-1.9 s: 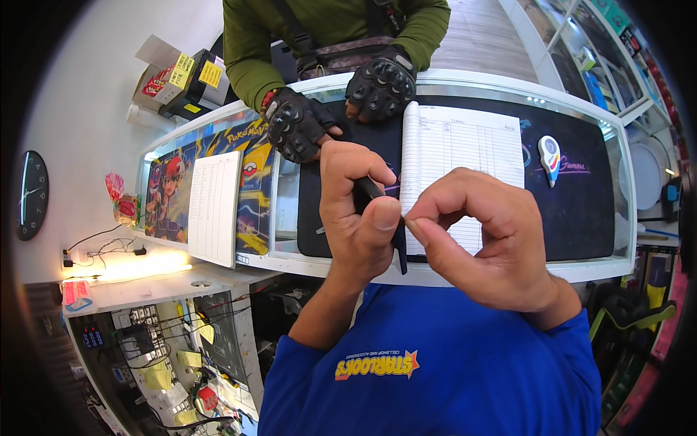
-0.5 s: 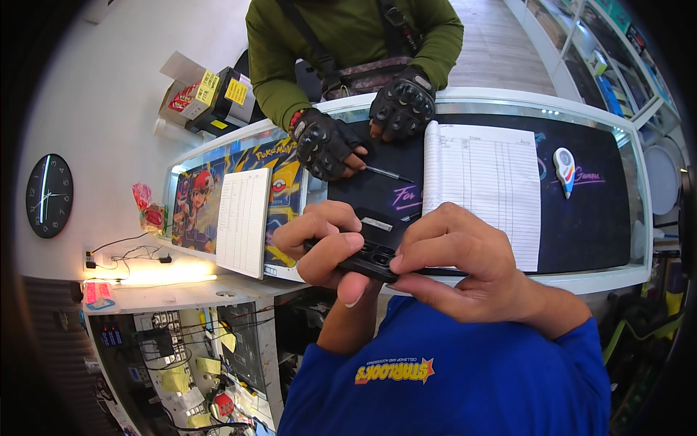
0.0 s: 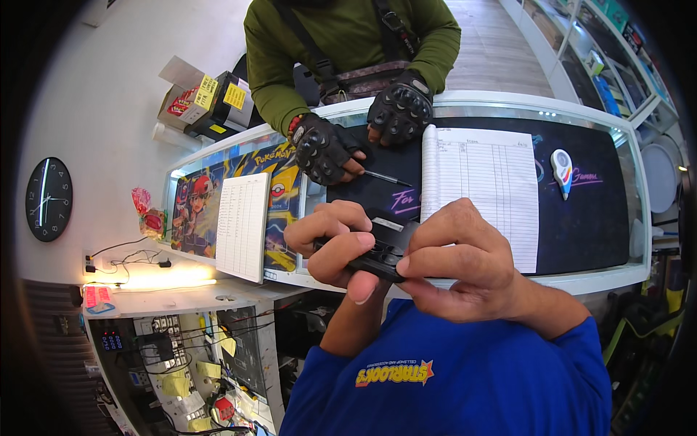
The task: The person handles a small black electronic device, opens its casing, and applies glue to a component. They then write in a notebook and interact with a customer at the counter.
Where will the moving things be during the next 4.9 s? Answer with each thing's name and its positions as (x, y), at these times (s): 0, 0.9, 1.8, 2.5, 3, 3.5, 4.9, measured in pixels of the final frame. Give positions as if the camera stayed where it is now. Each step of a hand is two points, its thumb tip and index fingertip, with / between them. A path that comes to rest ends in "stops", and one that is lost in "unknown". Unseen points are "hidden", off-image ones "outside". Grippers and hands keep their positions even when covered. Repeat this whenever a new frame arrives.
black smartphone: (376, 251) (434, 236) (462, 247) (465, 249) (467, 245) (472, 230) (531, 244)
left hand: (354, 312)/(355, 229) (435, 257)/(416, 228) (454, 263)/(451, 244) (457, 262)/(457, 241) (452, 263)/(448, 240) (445, 253)/(444, 242) (491, 245)/(493, 232)
right hand: (406, 283)/(404, 265) (458, 242)/(452, 216) (481, 249)/(455, 225) (479, 255)/(462, 230) (483, 251)/(467, 227) (501, 230)/(489, 210) (563, 259)/(539, 233)

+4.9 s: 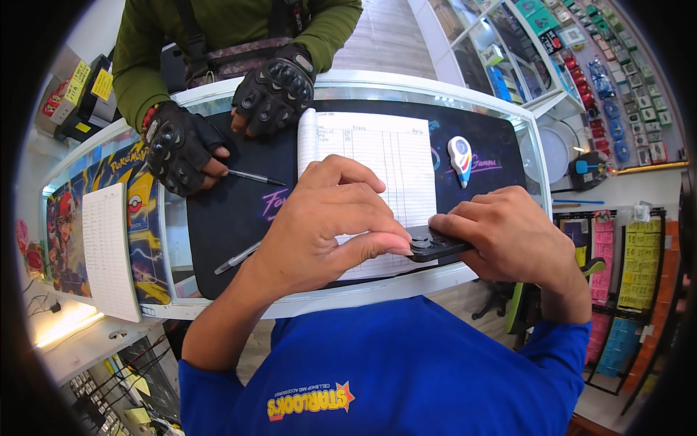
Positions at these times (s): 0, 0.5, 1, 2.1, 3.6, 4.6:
black smartphone: (441, 244) (432, 240) (426, 229) (340, 256) (283, 297) (235, 298)
left hand: (399, 256)/(398, 239) (398, 248)/(397, 234) (394, 250)/(403, 224) (314, 280)/(323, 262) (217, 284)/(283, 182) (145, 284)/(220, 187)
right hand: (474, 251)/(444, 228) (459, 244)/(448, 227) (438, 242)/(428, 221) (348, 263)/(335, 241) (288, 272)/(287, 256) (331, 236)/(322, 222)

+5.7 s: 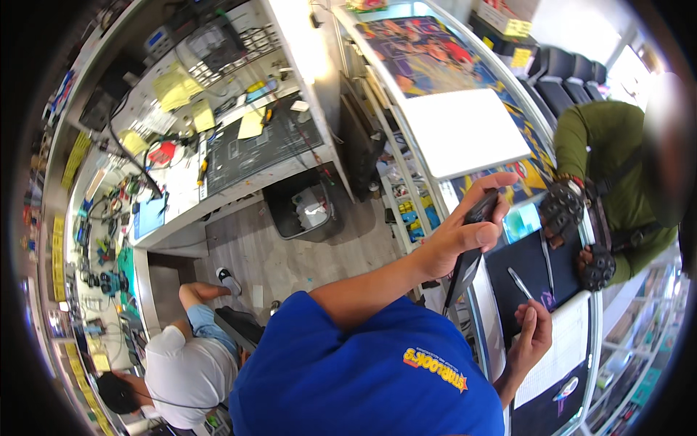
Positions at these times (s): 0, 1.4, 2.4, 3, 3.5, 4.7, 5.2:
black smartphone: (468, 253) (193, 229) (194, 273) (193, 272) (187, 260) (425, 257) (498, 198)
white glue tube: hidden hidden hidden hidden (203, 196) (542, 357) (553, 297)
left hand: (493, 235)/(510, 178) (178, 212)/(194, 200) (178, 263)/(190, 260) (175, 260)/(186, 258) (165, 243)/(177, 234) (445, 188)/(494, 212) (522, 137)/(555, 162)
right hand: (532, 311)/(530, 301) (214, 194)/(215, 188) (189, 178)/(195, 161) (185, 179)/(193, 173) (209, 200)/(218, 203) (514, 376)/(521, 359) (539, 322)/(542, 312)

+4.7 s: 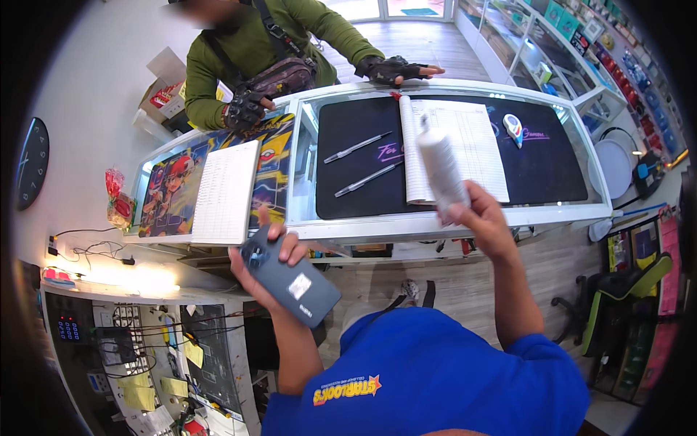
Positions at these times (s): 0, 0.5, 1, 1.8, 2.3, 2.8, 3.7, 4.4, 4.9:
black smartphone: (290, 279) (252, 204) (276, 182) hidden hidden (279, 178) stops
white glue tube: (441, 169) (380, 149) (350, 136) (339, 165) (322, 167) (318, 182) (265, 253) (217, 352) (228, 341)
left hand: (229, 252)/(266, 209) (206, 175)/(244, 135) (269, 141)/(287, 146) (286, 138)/(291, 134) (284, 153)/(280, 143) (294, 161)/(294, 154) (236, 261)/(230, 255) (191, 351)/(193, 342) (185, 346)/(190, 341)
right hand: (450, 208)/(440, 193) (395, 172)/(395, 162) (358, 153)/(361, 149) (353, 189)/(352, 175) (347, 199)/(343, 174) (326, 212)/(326, 180) (299, 258)/(256, 233) (226, 357)/(227, 347) (231, 350)/(228, 334)

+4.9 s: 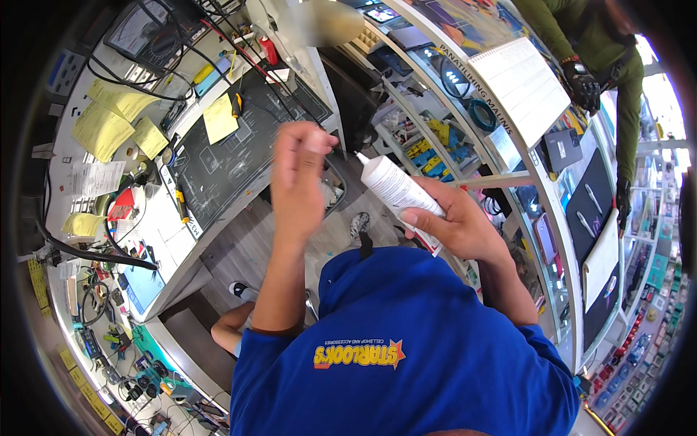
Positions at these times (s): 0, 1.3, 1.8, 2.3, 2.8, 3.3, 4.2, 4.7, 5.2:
white glue tube: (401, 198) (445, 194) (448, 201) (428, 183) (417, 180) (450, 174) (433, 201) (428, 207) (434, 219)
left hand: (317, 134)/(324, 133) (414, 134)/(433, 134) (426, 150)/(432, 141) (396, 142)/(411, 139) (389, 143)/(398, 142) (307, 192)/(309, 192) (297, 190)/(301, 193) (293, 195)/(301, 197) (329, 230)/(319, 223)
right hand: (405, 216)/(398, 186) (455, 213)/(439, 183) (455, 213)/(432, 191) (423, 207)/(428, 170) (416, 203)/(422, 168) (442, 185)/(446, 165) (420, 212)/(428, 193) (416, 218)/(426, 199) (422, 228)/(432, 214)

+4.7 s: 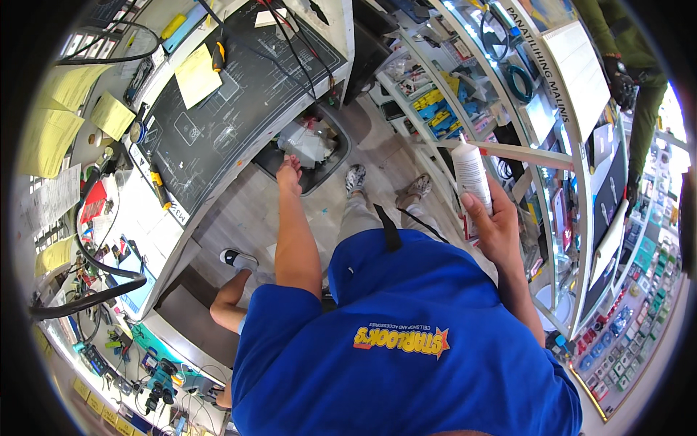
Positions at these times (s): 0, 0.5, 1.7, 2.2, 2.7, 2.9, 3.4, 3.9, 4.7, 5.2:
black smartphone: (602, 143) (602, 143) (602, 143) (602, 143) (602, 143) (602, 143) (602, 143) (600, 139) (633, 172) (631, 176)
white glue tube: (472, 183) (469, 192) (550, 214) (612, 269) (595, 274) (596, 276) (601, 283) stops
left hand: (285, 154)/(295, 155) (327, 189)/(315, 182) (519, 115)/(493, 136) (609, 192)/(591, 200) (631, 203)/(621, 210) (625, 212)/(620, 213) (639, 174)/(625, 183) (584, 148)/(602, 112) (609, 177)/(640, 162) (615, 180)/(628, 167)
right hand: (463, 198)/(468, 173) (462, 205)/(467, 186) (559, 232)/(556, 197) (613, 270)/(614, 266) (596, 276)/(595, 280) (597, 280)/(596, 282) (628, 230)/(635, 223) (597, 148)/(601, 138) (629, 179)/(631, 170) (630, 187)/(636, 185)

